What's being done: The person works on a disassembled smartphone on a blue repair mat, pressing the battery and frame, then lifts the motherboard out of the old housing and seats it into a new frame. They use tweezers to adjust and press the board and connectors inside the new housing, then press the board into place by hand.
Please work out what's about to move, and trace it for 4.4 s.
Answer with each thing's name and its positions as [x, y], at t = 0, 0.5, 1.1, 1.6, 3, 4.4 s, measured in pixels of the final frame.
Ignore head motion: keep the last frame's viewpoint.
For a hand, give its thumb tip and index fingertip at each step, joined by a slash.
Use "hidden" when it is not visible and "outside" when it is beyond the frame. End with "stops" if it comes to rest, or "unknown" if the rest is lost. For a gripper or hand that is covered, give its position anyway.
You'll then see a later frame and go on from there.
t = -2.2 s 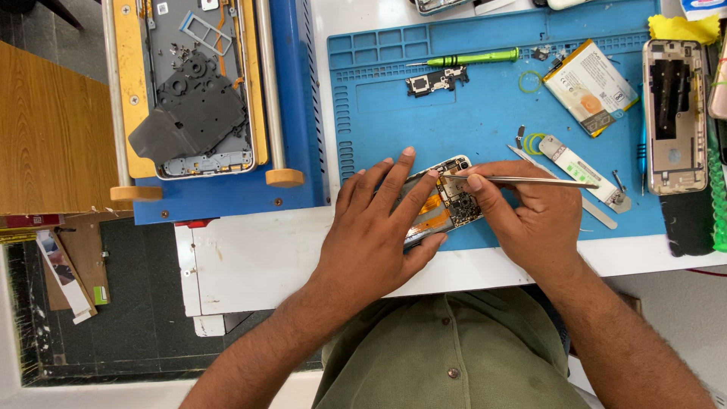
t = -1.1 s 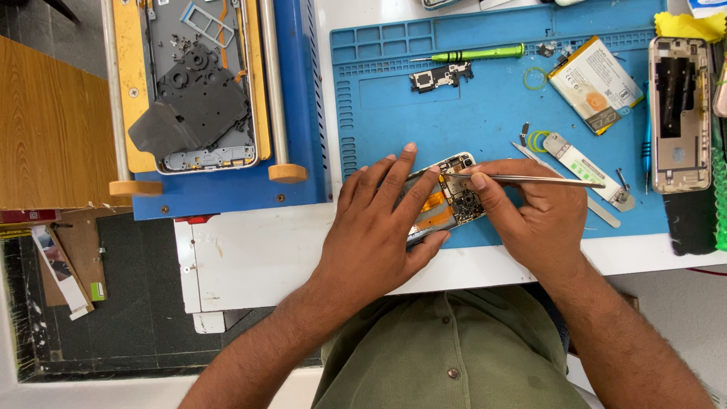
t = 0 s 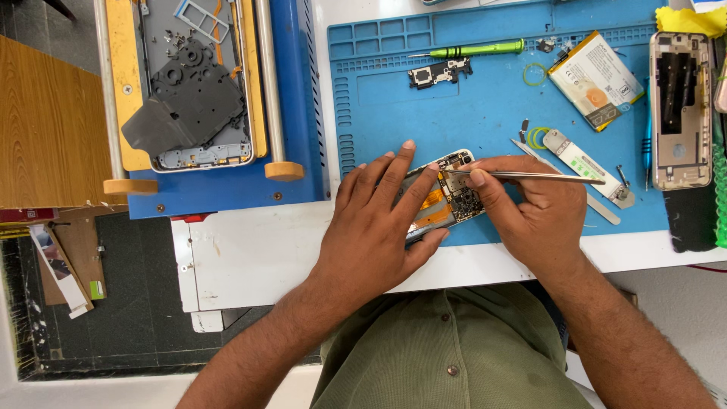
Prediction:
metal tweezers: [524, 176] [523, 175] [524, 175] [523, 176] [516, 187] [535, 185]

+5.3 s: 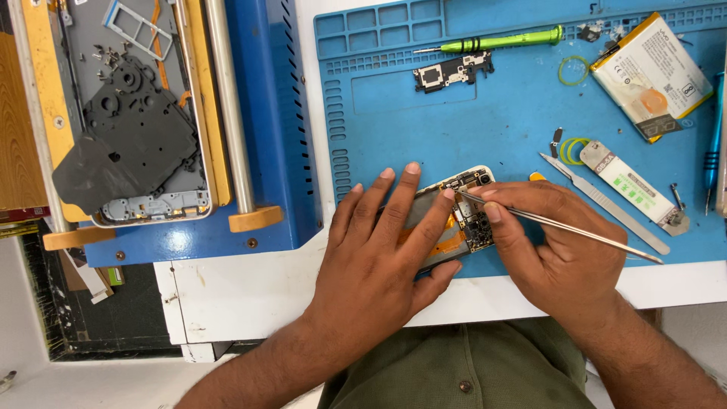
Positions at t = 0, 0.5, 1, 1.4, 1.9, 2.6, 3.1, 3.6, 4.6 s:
left hand: [454, 266]/[446, 192] [443, 278]/[433, 195] stops

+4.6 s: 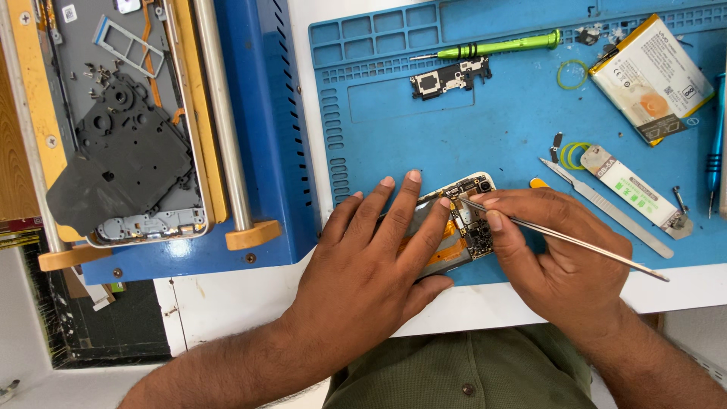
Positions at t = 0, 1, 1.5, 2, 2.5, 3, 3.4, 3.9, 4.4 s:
metal tweezers: [565, 239] [563, 240] [560, 239] [558, 239] [556, 241] [561, 223] [561, 226] [558, 234] [553, 244]

